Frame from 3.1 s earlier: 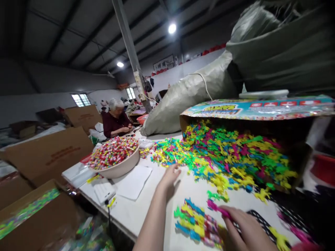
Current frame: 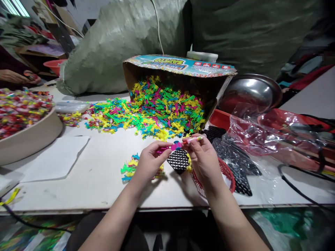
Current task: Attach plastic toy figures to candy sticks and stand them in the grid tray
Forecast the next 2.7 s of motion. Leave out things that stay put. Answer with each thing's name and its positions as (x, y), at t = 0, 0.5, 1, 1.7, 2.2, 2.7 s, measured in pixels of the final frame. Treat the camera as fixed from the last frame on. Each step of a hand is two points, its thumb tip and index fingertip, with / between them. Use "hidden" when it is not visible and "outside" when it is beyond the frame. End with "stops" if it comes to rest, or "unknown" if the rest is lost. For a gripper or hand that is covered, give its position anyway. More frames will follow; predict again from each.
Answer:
magenta plastic toy figure: (169, 148) (170, 148) (169, 150) (159, 151) (143, 162) (136, 164)
candy stick with red cap: (192, 140) (192, 142) (189, 145) (180, 148) (157, 163) (153, 164)
left hand: (172, 149)/(173, 146) (171, 151)/(173, 147) (171, 152)/(173, 150) (161, 151)/(163, 149) (143, 161)/(145, 155) (121, 139)/(122, 133)
right hand: (192, 140)/(193, 136) (190, 140)/(193, 139) (184, 144)/(189, 141) (174, 148)/(178, 147) (155, 162)/(155, 163) (161, 154)/(161, 147)

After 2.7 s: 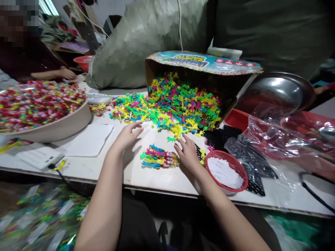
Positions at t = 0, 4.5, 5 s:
green plastic toy horse: (172, 139) (167, 142) (166, 143)
left hand: (143, 129)/(143, 124) (179, 139)/(176, 143) (186, 140)/(179, 141)

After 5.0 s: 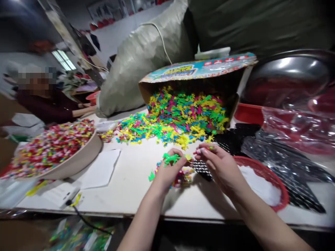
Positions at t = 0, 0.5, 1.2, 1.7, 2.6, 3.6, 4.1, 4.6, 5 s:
green plastic toy horse: (172, 159) (173, 153) (174, 155) (176, 156) (170, 151) (166, 148) (224, 205) (250, 244) (230, 222)
candy stick with red cap: (205, 149) (203, 151) (198, 155) (197, 156) (194, 157) (204, 146) (206, 147) (212, 145) (210, 147)
left hand: (188, 156)/(182, 157) (187, 157)/(182, 152) (188, 160)/(186, 153) (189, 160)/(189, 152) (182, 154)/(183, 150) (174, 150)/(176, 155) (216, 206)/(218, 208) (235, 238)/(242, 244) (217, 232)/(210, 235)
right hand: (203, 148)/(200, 146) (203, 149)/(202, 147) (201, 149)/(200, 152) (200, 151)/(198, 153) (195, 155)/(191, 155) (207, 145)/(202, 147) (207, 145)/(206, 146) (212, 141)/(213, 146) (210, 144)/(209, 147)

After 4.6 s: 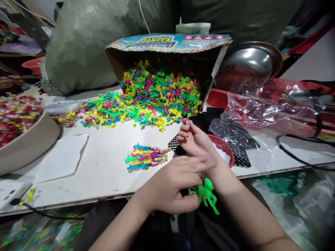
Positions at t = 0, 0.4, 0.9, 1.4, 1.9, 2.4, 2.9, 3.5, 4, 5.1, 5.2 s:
green plastic toy horse: (207, 195) (190, 188) outside outside outside outside outside (113, 135) (144, 131) (147, 135) (148, 135)
candy stick with red cap: (186, 123) (185, 125) (131, 131) (127, 129) (124, 127) (121, 125) (122, 128) stops
candy stick with red cap and yellow tip: hidden hidden hidden hidden hidden hidden (109, 118) (174, 128) (182, 130) (186, 134) (185, 134)
left hand: (197, 193)/(201, 196) (184, 192)/(179, 195) (55, 135)/(68, 141) (39, 134)/(50, 139) (32, 144)/(40, 144) outside/(20, 146) (26, 134)/(39, 132) (146, 133)/(144, 134) (157, 136)/(157, 136) (162, 137)/(161, 138) (162, 137)/(161, 138)
right hand: (186, 120)/(187, 124) (184, 123)/(184, 125) (129, 136)/(132, 134) (80, 98)/(67, 110) (87, 98)/(75, 102) (126, 122)/(126, 123) (109, 120)/(112, 117) (171, 128)/(173, 124) (179, 130)/(177, 129) (177, 132)/(174, 133) (177, 132)/(174, 133)

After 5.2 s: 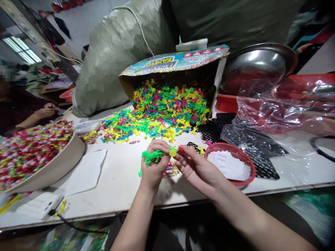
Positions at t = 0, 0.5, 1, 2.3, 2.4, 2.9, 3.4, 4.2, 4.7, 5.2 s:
green plastic toy horse: (153, 156) (154, 156) (152, 158) (154, 161) (155, 165) stops
candy stick with red cap and yellow tip: (191, 149) (190, 148) (189, 151) (170, 161) (169, 163) (169, 163) hidden hidden hidden hidden
yellow plastic toy figure: hidden hidden hidden hidden hidden hidden (116, 135) (115, 152) (92, 155) (59, 169)
left hand: (169, 152)/(168, 153) (170, 153)/(170, 153) (170, 154)/(168, 156) (126, 147)/(125, 138) (128, 148)/(125, 138) (129, 145)/(127, 137) (120, 135)/(119, 130) (113, 149)/(115, 135) (110, 152)/(111, 142) (83, 163)/(76, 147)
right hand: (183, 147)/(181, 148) (184, 147)/(185, 148) (183, 148)/(183, 151) (169, 162)/(167, 161) (168, 163)/(166, 162) (170, 164)/(167, 163) (171, 161)/(168, 159) (168, 165)/(164, 162) (160, 165)/(157, 163) (126, 147)/(127, 148)

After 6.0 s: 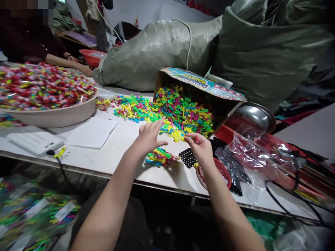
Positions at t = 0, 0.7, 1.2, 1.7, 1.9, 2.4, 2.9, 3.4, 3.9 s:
candy stick with red cap: (196, 140) (199, 144) (189, 147) (244, 157) (246, 166) (234, 161) (184, 146) (188, 142) hidden
yellow plastic toy figure: (180, 137) (187, 137) (182, 138) (233, 148) (235, 163) (236, 165) (238, 168) stops
left hand: (168, 143)/(166, 120) (183, 136)/(180, 139) (180, 136)/(176, 136) (155, 122)/(153, 120) (150, 123)/(149, 122) (162, 135)/(161, 133) (170, 129)/(169, 126) (170, 123)/(169, 119) (181, 128)/(179, 127)
right hand: (185, 137)/(185, 136) (192, 139)/(191, 144) (184, 142)/(182, 144) (239, 154)/(237, 155) (240, 164)/(242, 164) (229, 159)/(227, 157) (183, 144)/(180, 139) (184, 140)/(181, 133) (184, 144)/(180, 131)

